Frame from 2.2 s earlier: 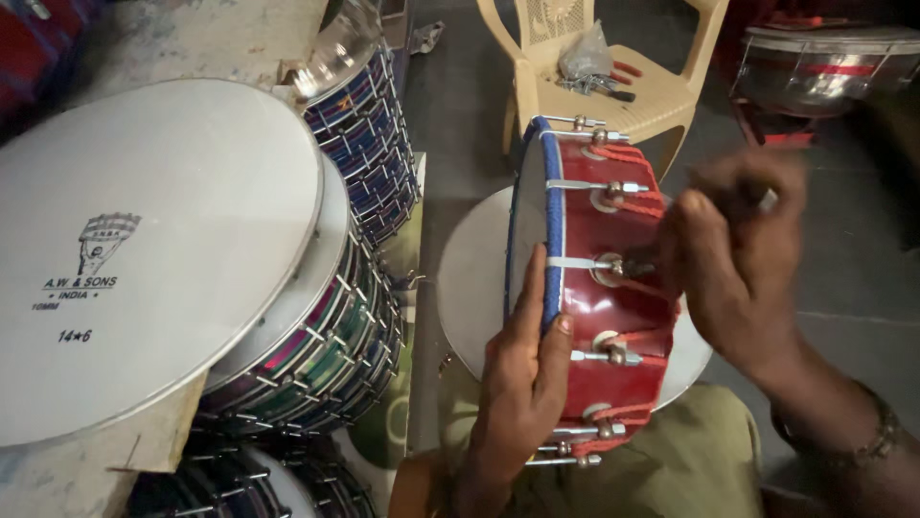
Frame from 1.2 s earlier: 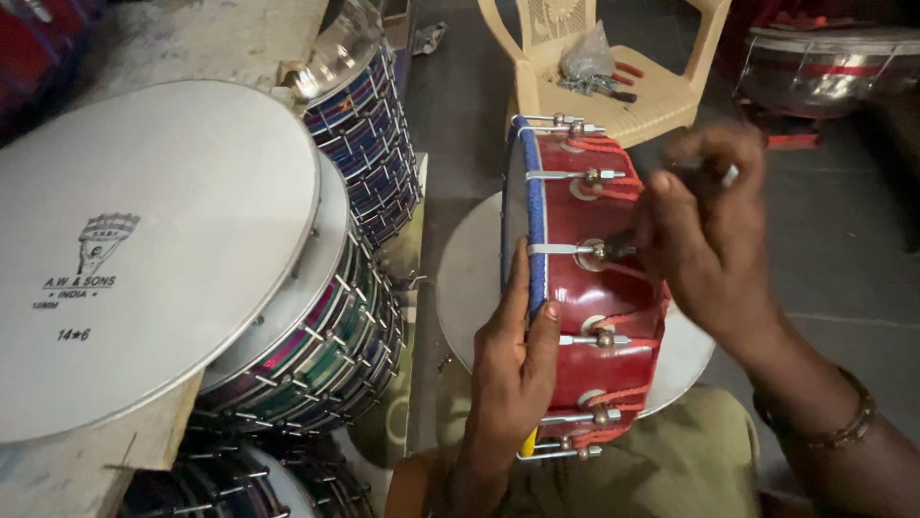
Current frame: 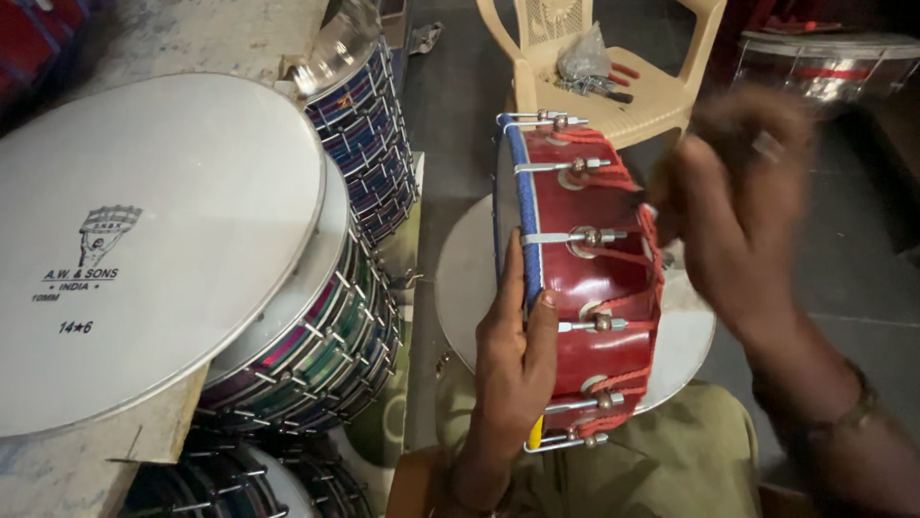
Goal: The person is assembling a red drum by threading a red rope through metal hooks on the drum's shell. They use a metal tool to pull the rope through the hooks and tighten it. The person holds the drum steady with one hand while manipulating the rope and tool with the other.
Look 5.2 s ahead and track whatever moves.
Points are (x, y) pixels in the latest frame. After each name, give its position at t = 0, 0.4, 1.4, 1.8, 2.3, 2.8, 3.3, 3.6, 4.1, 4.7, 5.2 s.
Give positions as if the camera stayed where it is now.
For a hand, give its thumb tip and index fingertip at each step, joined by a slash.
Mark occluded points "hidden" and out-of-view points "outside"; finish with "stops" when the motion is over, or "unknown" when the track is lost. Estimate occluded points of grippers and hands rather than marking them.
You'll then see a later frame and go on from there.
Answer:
red drum with blue rim and red rope: (581, 276) (571, 270) (580, 267) (583, 263) (589, 277) (575, 264) (590, 271) (596, 276) (592, 260) (606, 280) (593, 272)
small metal wrench: (701, 173) (648, 261) (665, 262) (666, 184) (709, 252) (659, 259) (663, 159) (745, 252) (691, 226) (704, 173) (744, 342)
left hand: (548, 293)/(513, 230) (544, 301)/(511, 238) (557, 288)/(522, 225) (558, 280)/(527, 216) (561, 291)/(529, 227) (544, 283)/(514, 222) (562, 281)/(532, 218) (562, 286)/(535, 222) (563, 274)/(538, 210) (578, 282)/(547, 218) (560, 265)/(525, 204)
right hand: (689, 153)/(717, 129) (656, 244)/(684, 236) (666, 257)/(694, 254) (659, 143)/(677, 124) (723, 232)/(760, 214) (648, 250)/(686, 239) (653, 130)/(661, 101) (766, 233)/(815, 207) (683, 209)/(720, 192) (692, 130)/(703, 104) (752, 350)/(795, 330)

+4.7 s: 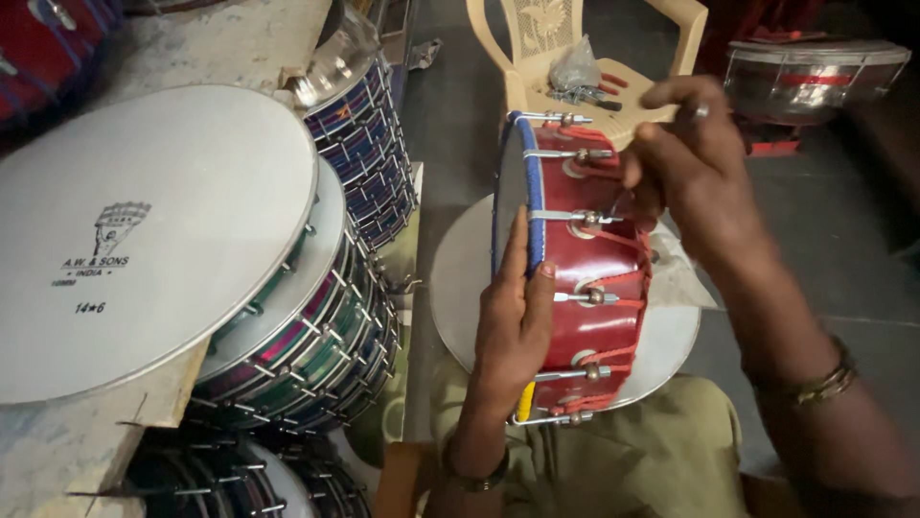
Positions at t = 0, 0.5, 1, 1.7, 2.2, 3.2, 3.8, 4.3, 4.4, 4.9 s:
red drum with blue rim and red rope: (574, 265) (562, 258) (555, 252) (560, 254) (555, 253) (558, 262) (503, 242) (511, 251) (513, 253) (524, 264)
small metal wrench: (657, 164) (696, 316) (645, 257) (641, 295) (651, 329) (611, 245) (607, 281) (600, 243) (607, 239) (670, 280)
left hand: (547, 266)/(519, 209) (531, 251)/(499, 197) (526, 256)/(500, 205) (524, 262)/(505, 216) (517, 259)/(500, 208) (508, 261)/(494, 213) (512, 325)/(493, 290) unknown
right hand: (643, 126)/(652, 102) (703, 323)/(738, 303) (648, 237)/(668, 214) (648, 271)/(667, 236) (664, 321)/(664, 283) (612, 224)/(607, 189) (596, 275)/(601, 240) (599, 225)/(599, 195) (607, 217)/(608, 194) (686, 269)/(667, 263)

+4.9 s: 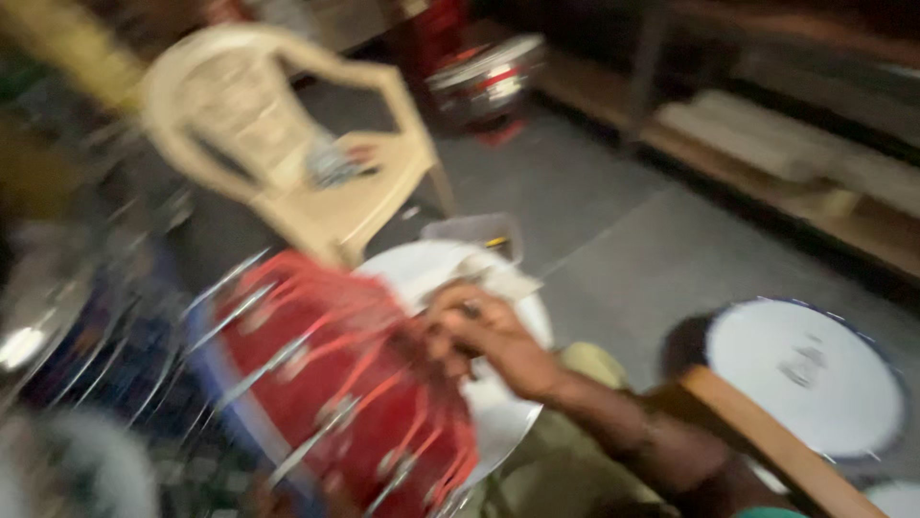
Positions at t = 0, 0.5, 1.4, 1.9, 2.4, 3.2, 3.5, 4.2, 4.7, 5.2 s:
red drum with blue rim and red rope: (338, 396) (328, 398) (332, 402) (330, 400) (328, 395) (326, 389) (326, 394) (337, 378) (338, 388) (323, 384)
small metal wrench: (448, 331) (429, 391) (411, 401) (411, 397) (408, 393) (399, 384) (452, 405) (460, 440) (442, 462) (445, 459)
left hand: (358, 452)/(290, 438) (347, 482)/(282, 473) (349, 482)/(292, 463) (350, 482)/(293, 458) (349, 475)/(290, 454) (334, 466)/(275, 445) (326, 465)/(267, 448) (385, 492)/(344, 495) (375, 516)/outside (358, 505)/outside
right hand: (452, 316)/(439, 318) (399, 417)/(384, 391) (381, 422)/(356, 397) (378, 412)/(359, 392) (373, 410)/(359, 392) (366, 392)/(345, 374) (422, 425)/(408, 410) (422, 446)/(409, 430) (416, 463)/(381, 455) (408, 474)/(392, 449)

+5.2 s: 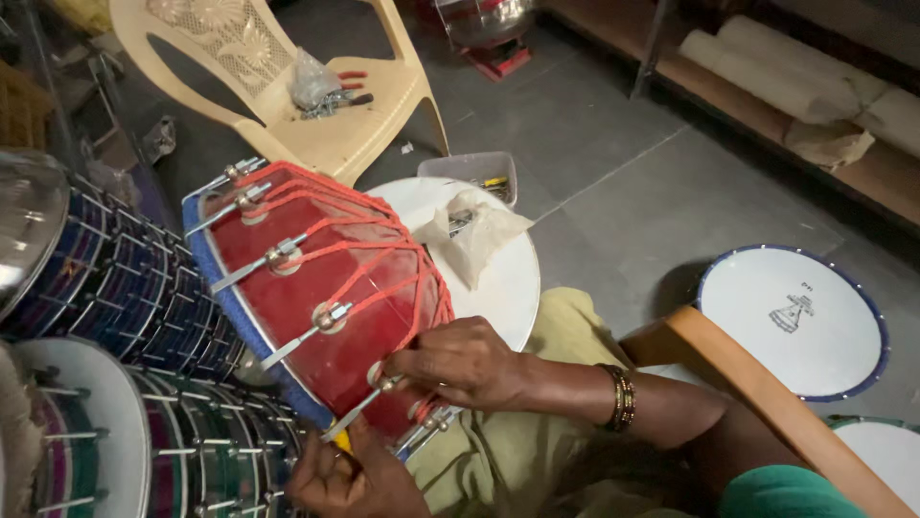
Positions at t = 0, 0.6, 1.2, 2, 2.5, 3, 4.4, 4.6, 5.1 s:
red drum with blue rim and red rope: (328, 299) (344, 289) (328, 307) (369, 289) (362, 310) (343, 316) (334, 316) (333, 315) (341, 323)
small metal wrench: (442, 381) (446, 378) (436, 390) (426, 319) (433, 274) (462, 326) (456, 339) (465, 337) (501, 315)
left hand: (357, 414)/(316, 434) (375, 415)/(336, 424) (365, 425)/(331, 412) (347, 388)/(302, 358) (318, 344)/(263, 286) (286, 342)/(230, 297) (293, 336)/(220, 291) (299, 334)/(226, 294) (304, 360)/(233, 319)
right hand: (404, 391)/(388, 367) (410, 378)/(397, 358) (404, 392)/(384, 376) (420, 315)/(385, 300) (386, 282)/(371, 261) (420, 345)/(398, 321) (480, 348)/(492, 348) (466, 322)/(474, 326) (509, 314)/(508, 300)

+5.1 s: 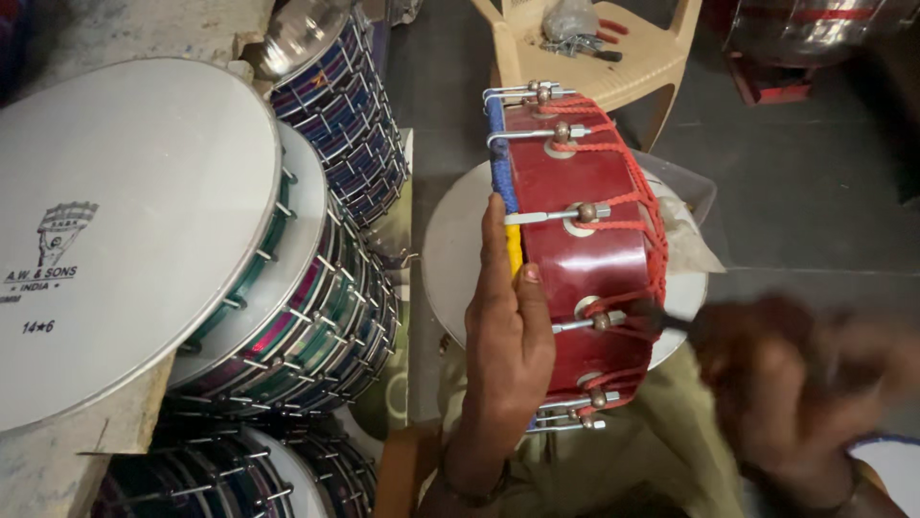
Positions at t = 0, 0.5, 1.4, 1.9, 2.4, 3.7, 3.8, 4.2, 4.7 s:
red drum with blue rim and red rope: (578, 253) (581, 243) (581, 254) (584, 260) (575, 259) (586, 272) (586, 272) (586, 265) (592, 271)
small metal wrench: (726, 341) (704, 305) (671, 260) (770, 271) (681, 254) (751, 191) (726, 269) (698, 227) (701, 293)
left hand: (525, 265)/(492, 195) (539, 265)/(506, 191) (533, 274)/(503, 200) (531, 293)/(499, 216) (532, 307)/(496, 226) (529, 305)/(489, 228) (531, 307)/(492, 229) (541, 306)/(500, 225) (543, 308)/(502, 231)
right hand: (737, 346)/(744, 332) (693, 283)/(683, 266) (653, 232)/(657, 215) (807, 298)/(781, 295) (683, 221)/(697, 211) (760, 176)/(787, 143) (740, 260)/(771, 229) (691, 209)/(704, 185) (718, 290)/(748, 263)

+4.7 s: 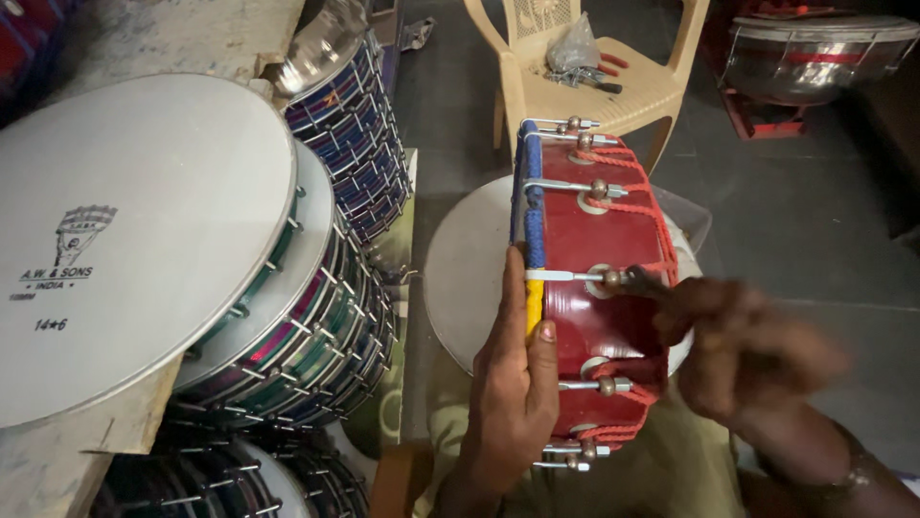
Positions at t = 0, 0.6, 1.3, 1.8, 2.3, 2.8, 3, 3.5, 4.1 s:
red drum with blue rim and red rope: (594, 291) (591, 290) (583, 280) (580, 283) (568, 275) (580, 284) (575, 277) (574, 285) (566, 274)
small metal wrench: (697, 314) (681, 194) (673, 211) (693, 300) (651, 284) (709, 279) (644, 307) (660, 186) (670, 218)
left hand: (546, 325)/(508, 249) (539, 320)/(499, 249) (530, 314)/(496, 245) (526, 316)/(491, 248) (524, 312)/(487, 242) (537, 317)/(500, 245) (535, 315)/(499, 242) (526, 317)/(490, 246) (521, 310)/(484, 237)
right hand: (713, 311)/(741, 286) (693, 157)/(701, 125) (676, 171)/(687, 149) (699, 302)/(740, 276) (649, 261)/(656, 242) (725, 260)/(752, 226) (621, 338)/(648, 320) (680, 148)/(692, 120) (664, 189)/(688, 166)

